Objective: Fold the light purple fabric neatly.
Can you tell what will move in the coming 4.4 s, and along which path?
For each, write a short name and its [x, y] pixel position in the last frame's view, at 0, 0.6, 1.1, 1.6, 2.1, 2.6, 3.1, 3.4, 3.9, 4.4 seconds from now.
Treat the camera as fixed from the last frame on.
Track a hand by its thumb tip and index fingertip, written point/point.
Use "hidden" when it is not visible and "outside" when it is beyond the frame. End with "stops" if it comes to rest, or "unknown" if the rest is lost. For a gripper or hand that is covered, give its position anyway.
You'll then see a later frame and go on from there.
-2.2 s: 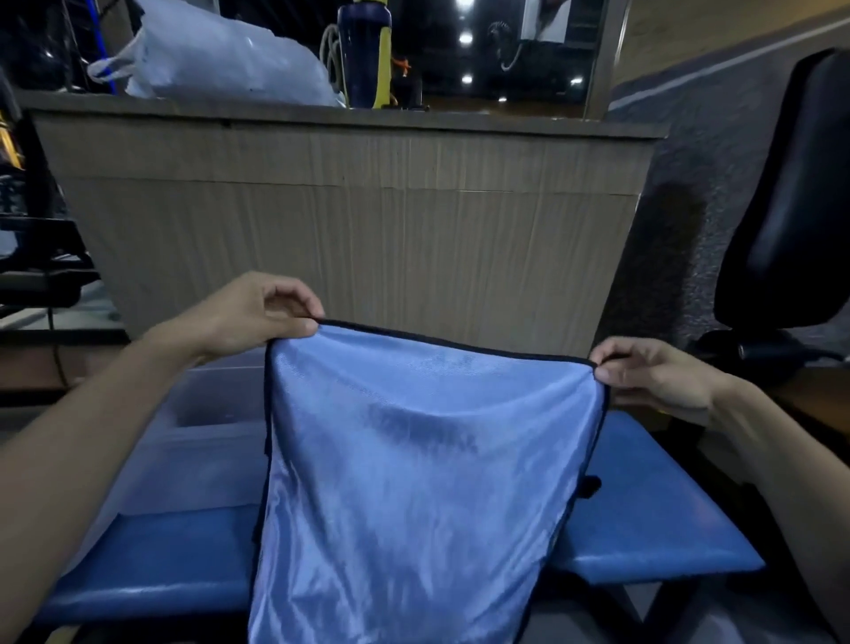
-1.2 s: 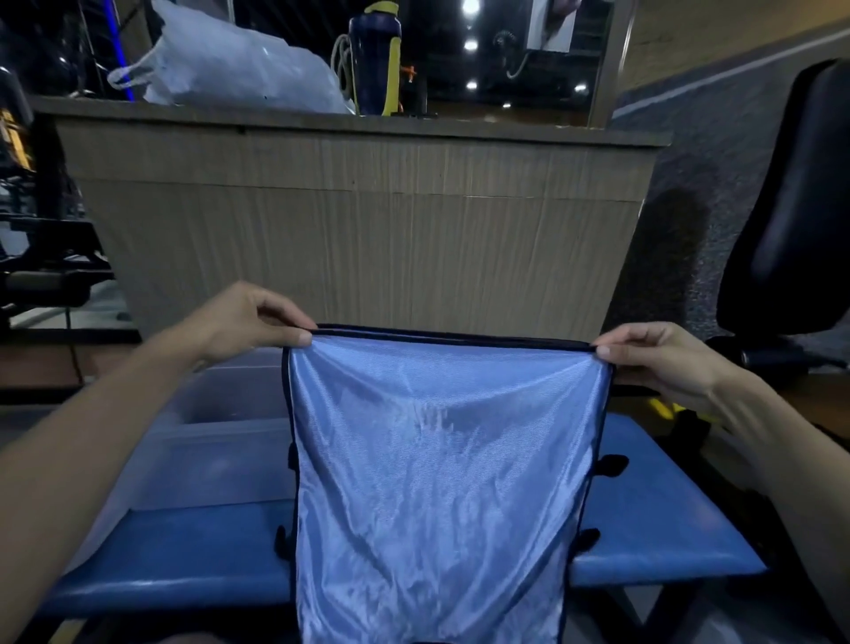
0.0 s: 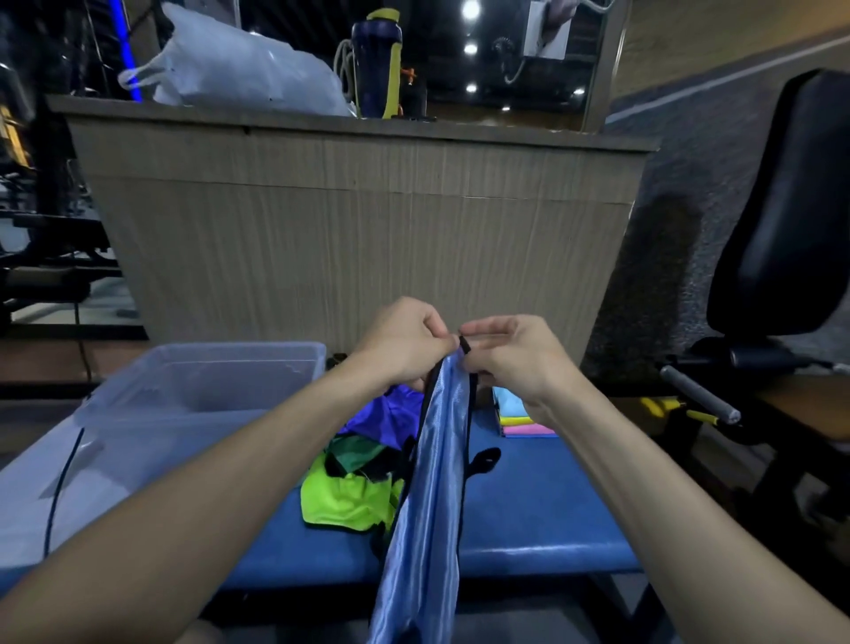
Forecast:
light purple satin bib with black trim: [428, 511] [447, 517] [458, 518] [516, 479] [533, 475] [442, 468] [468, 489] [499, 505] [673, 487] [499, 498]
left hand: [453, 337]/[447, 347] [446, 332]/[455, 348] [444, 344]/[468, 361] [446, 392]/[437, 360] [461, 395]/[460, 376] [467, 269]/[447, 285] [474, 307]/[436, 305] [508, 316]/[469, 315] [645, 329]/[611, 360] [376, 436]/[351, 462]
right hand: [464, 366]/[459, 337] [447, 343]/[462, 314] [479, 364]/[460, 328] [544, 315]/[494, 282] [554, 303]/[505, 276] [545, 353]/[530, 339] [563, 378]/[568, 382] [587, 378]/[575, 383] [727, 332]/[728, 343] [425, 393]/[420, 400]

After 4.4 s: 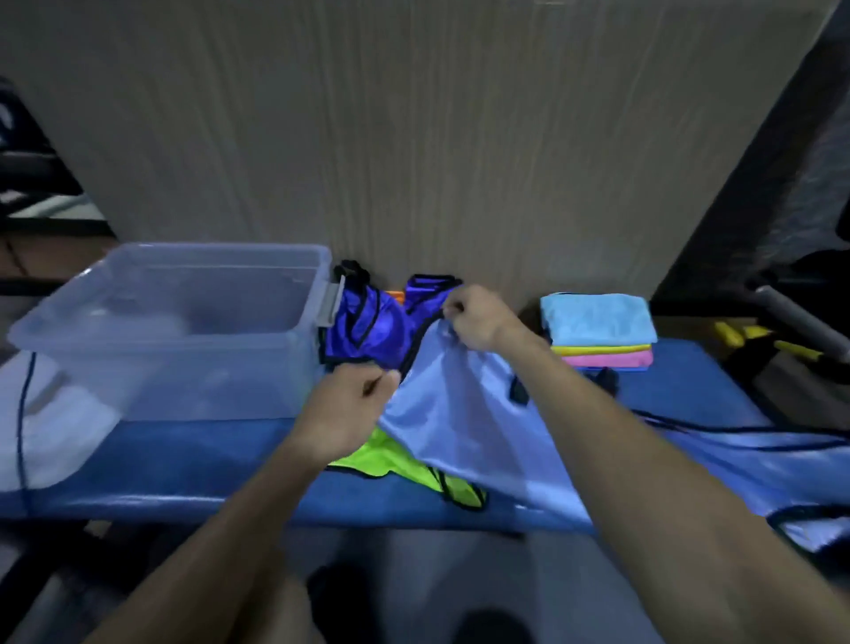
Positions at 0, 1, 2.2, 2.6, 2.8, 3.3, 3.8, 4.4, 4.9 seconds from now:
light purple satin bib with black trim: [551, 458] [509, 449] [493, 431] [469, 423] [469, 422] [482, 421] [477, 418] [459, 418] [459, 418]
left hand: [394, 371]/[361, 404] [493, 417]/[500, 418] [674, 424]/[667, 375] [665, 424]/[656, 428] [667, 414]/[663, 419] [665, 389]/[661, 394] [671, 435]/[665, 437] [637, 445]/[631, 446] [639, 473]/[636, 472]
right hand: [459, 315]/[452, 325] [672, 408]/[671, 401] [672, 420]/[675, 420] [761, 460]/[753, 451] [744, 481]/[739, 476] [746, 395]/[735, 415] [676, 371]/[687, 435] [663, 433]/[665, 435] [624, 426]/[656, 447]

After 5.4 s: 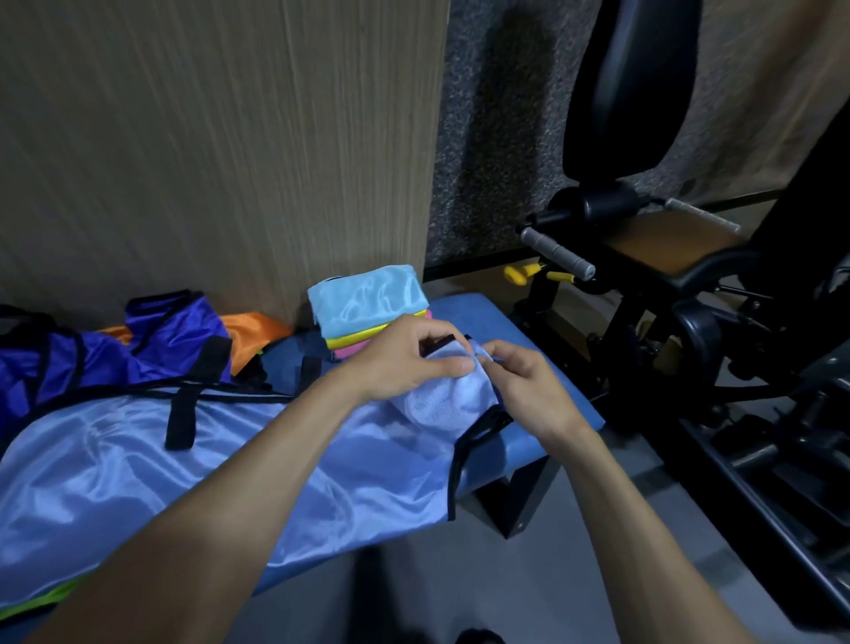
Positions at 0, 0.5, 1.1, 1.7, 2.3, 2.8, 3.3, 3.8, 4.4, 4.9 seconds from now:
light purple satin bib with black trim: [212, 451] [241, 455] [264, 461] [342, 454] [355, 453] [348, 453] [350, 448] [412, 443] [348, 452] [338, 457]
left hand: [474, 364]/[474, 359] [505, 340]/[496, 329] [466, 365]/[467, 344] [411, 419]/[413, 395] [307, 397]/[278, 407] [285, 365]/[295, 367] [420, 445]/[425, 397] [419, 418]/[416, 417] [274, 386]/[266, 376] [248, 393]/[253, 373]
right hand: [471, 351]/[466, 372] [499, 370]/[483, 361] [513, 342]/[514, 362] [560, 345]/[561, 363] [546, 337]/[548, 354] [545, 333]/[545, 354] [574, 323]/[576, 352] [556, 287]/[567, 320] [348, 294]/[377, 333] [261, 367]/[277, 381]

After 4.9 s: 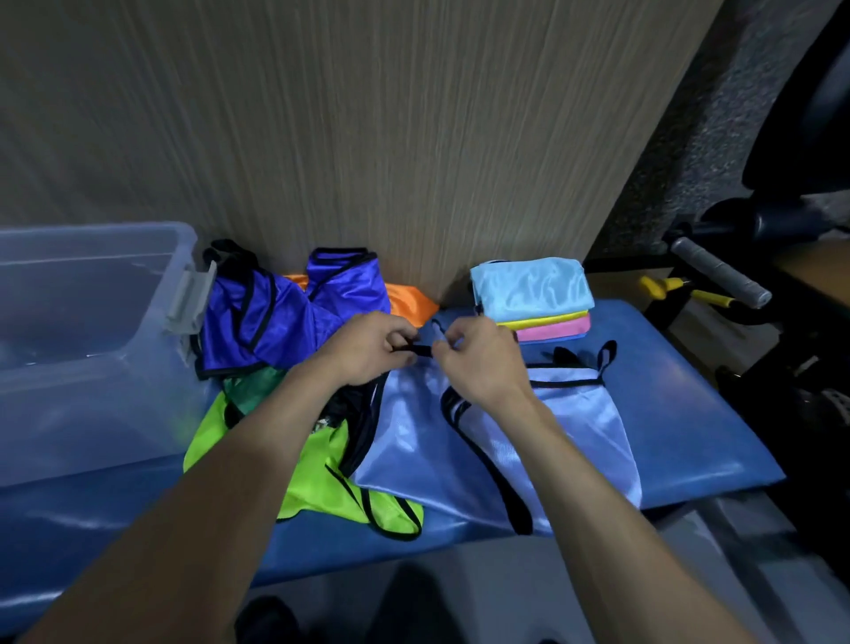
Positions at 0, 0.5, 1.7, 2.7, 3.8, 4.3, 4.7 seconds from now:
light purple satin bib with black trim: [498, 445] [491, 447] [487, 446] [506, 442] [560, 441] stops
left hand: [412, 361]/[415, 342] [396, 348]/[406, 348] [407, 328]/[397, 336] [509, 442]/[504, 383] [536, 423]/[538, 376] [608, 434]/[611, 392] [608, 435]/[619, 384]
right hand: [441, 340]/[452, 357] [405, 342]/[411, 363] [493, 381]/[500, 380] [577, 379]/[610, 403] [659, 367]/[658, 386] [655, 400]/[662, 387] [659, 368]/[672, 383]

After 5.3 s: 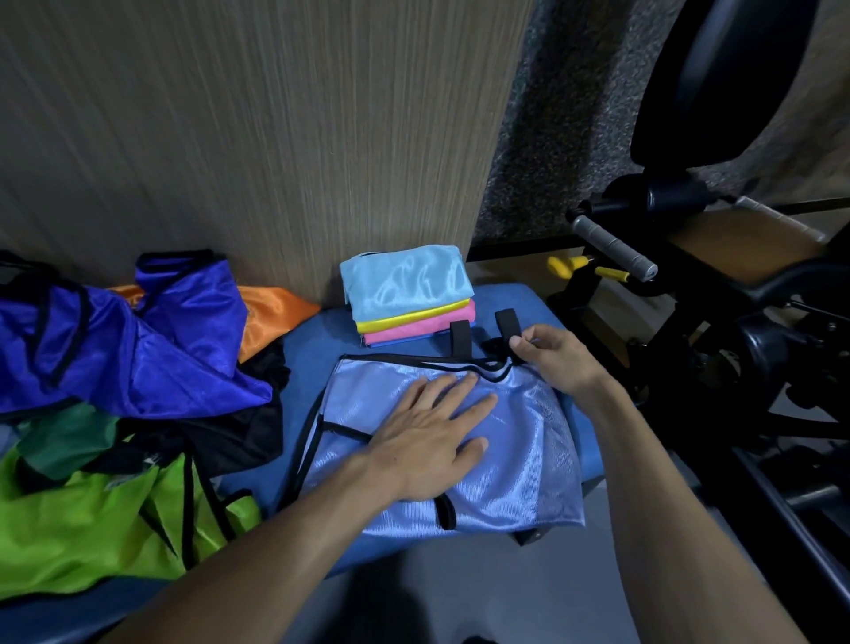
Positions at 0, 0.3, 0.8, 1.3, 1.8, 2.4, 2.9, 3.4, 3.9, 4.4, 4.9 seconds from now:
light purple satin bib with black trim: [441, 444] [443, 441] [441, 444] [446, 440] [440, 439] [362, 453] [361, 442] [364, 438] [364, 448] [388, 449] [388, 449]
left hand: [483, 433]/[494, 386] [483, 434]/[496, 386] [531, 422]/[535, 383] [453, 424]/[441, 363] [441, 415]/[449, 381] [318, 392]/[334, 379] [327, 401]/[315, 345] [327, 407]/[310, 349] [318, 571]/[336, 473] [319, 460]/[322, 450] [338, 367]/[342, 373]
right hand: [510, 343]/[522, 355] [531, 336]/[550, 344] [534, 331]/[553, 359] [522, 369]/[565, 401] [500, 369]/[488, 355] [304, 423]/[293, 386] [396, 510]/[391, 483] [439, 518]/[420, 495] [437, 540]/[417, 510] [469, 397]/[459, 383] [418, 382]/[445, 351]

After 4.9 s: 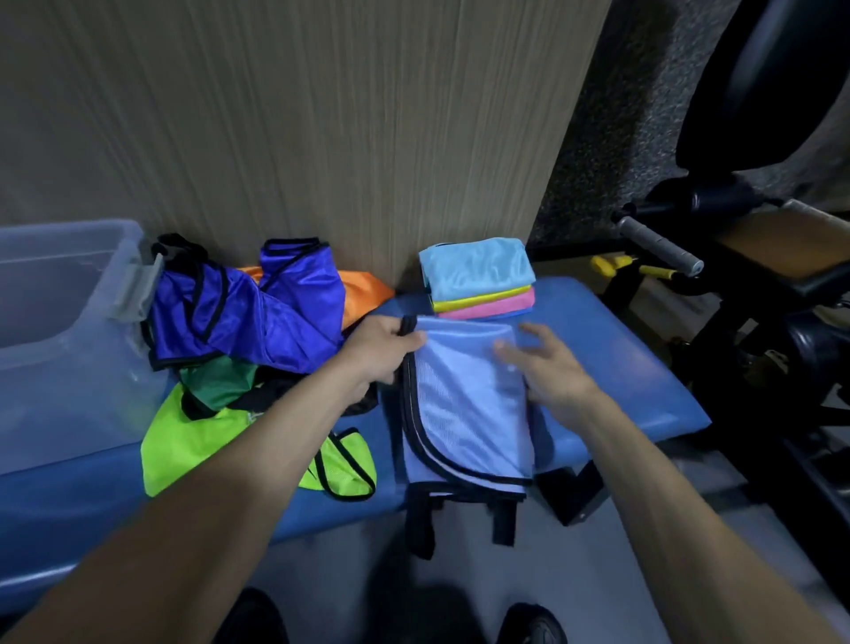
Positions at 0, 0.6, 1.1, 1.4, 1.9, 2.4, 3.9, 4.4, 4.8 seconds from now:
light purple satin bib with black trim: [465, 405] [461, 385] [453, 387] [456, 385] [449, 381] [451, 388] [452, 386] [453, 385] [452, 379]
left hand: [423, 335]/[426, 341] [454, 352]/[460, 337] [489, 432]/[505, 423] [485, 438]/[508, 419] [487, 441]/[485, 444] [424, 449]/[390, 452] [423, 399]/[423, 401] [430, 404]/[422, 408] [422, 435]/[423, 400]
right hand: [493, 348]/[512, 326] [497, 408]/[491, 395] [534, 489]/[513, 449] [529, 466]/[517, 458] [492, 411]/[502, 395] [499, 413]/[507, 426] [494, 472]/[458, 415] [511, 446]/[490, 419] [510, 457]/[489, 416]

